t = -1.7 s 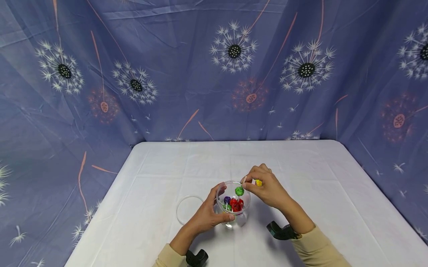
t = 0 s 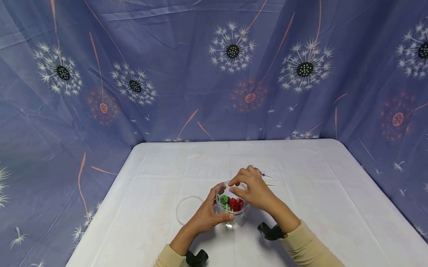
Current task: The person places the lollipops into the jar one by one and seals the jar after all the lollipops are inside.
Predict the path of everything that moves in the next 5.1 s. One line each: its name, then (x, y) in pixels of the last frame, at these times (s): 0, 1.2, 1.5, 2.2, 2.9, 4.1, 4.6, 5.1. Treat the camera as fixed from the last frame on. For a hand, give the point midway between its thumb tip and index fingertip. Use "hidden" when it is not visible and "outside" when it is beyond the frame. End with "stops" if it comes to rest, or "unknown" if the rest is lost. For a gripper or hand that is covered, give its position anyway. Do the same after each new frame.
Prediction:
yellow lollipop: (260, 183) (260, 183) (260, 183) (259, 183) (259, 184) (251, 177) (240, 181) (230, 189)
right hand: (233, 189) (270, 179) (272, 182) (273, 185) (273, 186) (266, 179) (256, 183) (244, 188)

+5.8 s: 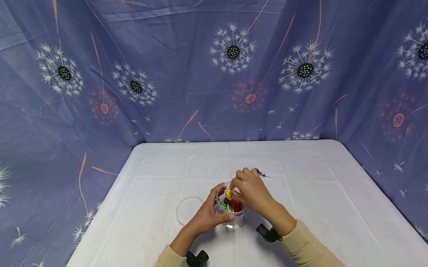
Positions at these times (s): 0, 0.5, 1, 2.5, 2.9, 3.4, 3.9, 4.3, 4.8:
purple lollipop: (258, 171) (258, 171) hidden (256, 172) (257, 172) (256, 174) (251, 173) (244, 172) (233, 183)
right hand: (235, 192) (232, 196) (248, 178) (272, 175) (271, 176) (272, 177) (267, 176) (262, 175) (250, 181)

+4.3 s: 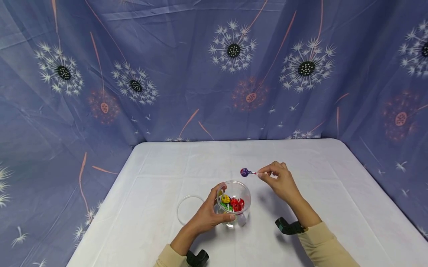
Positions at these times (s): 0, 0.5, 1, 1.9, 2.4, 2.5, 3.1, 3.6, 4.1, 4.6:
purple lollipop: (245, 172) (233, 183) (230, 195) (232, 206) stops
left hand: (234, 199) (233, 199) (233, 199) (233, 199) (233, 199) (233, 199) (234, 199) (226, 199) (197, 206) (192, 211)
right hand: (262, 174) (251, 181) (240, 190) (238, 192) (248, 192) (248, 195) (244, 199) stops

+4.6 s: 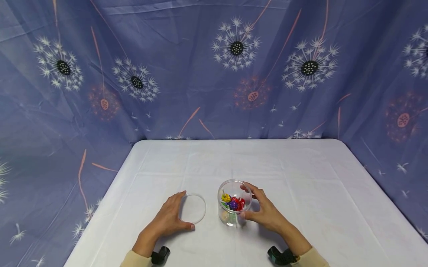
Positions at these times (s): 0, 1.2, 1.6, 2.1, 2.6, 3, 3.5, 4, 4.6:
clear round jar lid: (192, 209) (193, 205) (196, 202) (202, 200) (202, 195) (207, 190) (219, 186) (231, 191) (238, 193)
left hand: (193, 210) (194, 206) (198, 203) (202, 200) (205, 193) (214, 188) (225, 185) (237, 191) (244, 193)

